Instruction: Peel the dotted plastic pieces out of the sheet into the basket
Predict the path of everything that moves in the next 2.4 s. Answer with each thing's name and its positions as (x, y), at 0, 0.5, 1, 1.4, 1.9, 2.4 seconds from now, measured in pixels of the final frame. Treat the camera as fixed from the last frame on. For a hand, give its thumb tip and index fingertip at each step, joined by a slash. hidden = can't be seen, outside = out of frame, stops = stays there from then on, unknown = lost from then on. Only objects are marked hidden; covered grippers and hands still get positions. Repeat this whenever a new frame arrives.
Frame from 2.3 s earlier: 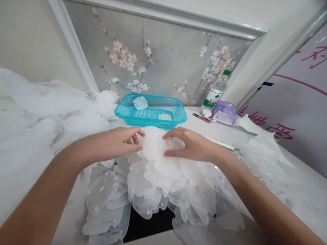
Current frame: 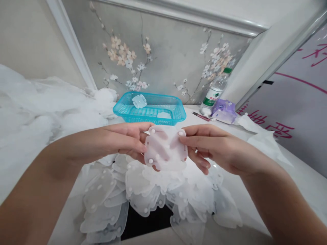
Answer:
translucent dotted plastic piece: (166, 148) (165, 149) (166, 151) (166, 157) (161, 145) (161, 144)
left hand: (153, 151)/(170, 147) (151, 150)/(160, 153) unknown
right hand: (180, 141)/(183, 152) (180, 142)/(184, 153) (179, 142)/(183, 155) (177, 145)/(185, 162) (178, 144)/(168, 150) (178, 153)/(167, 126)

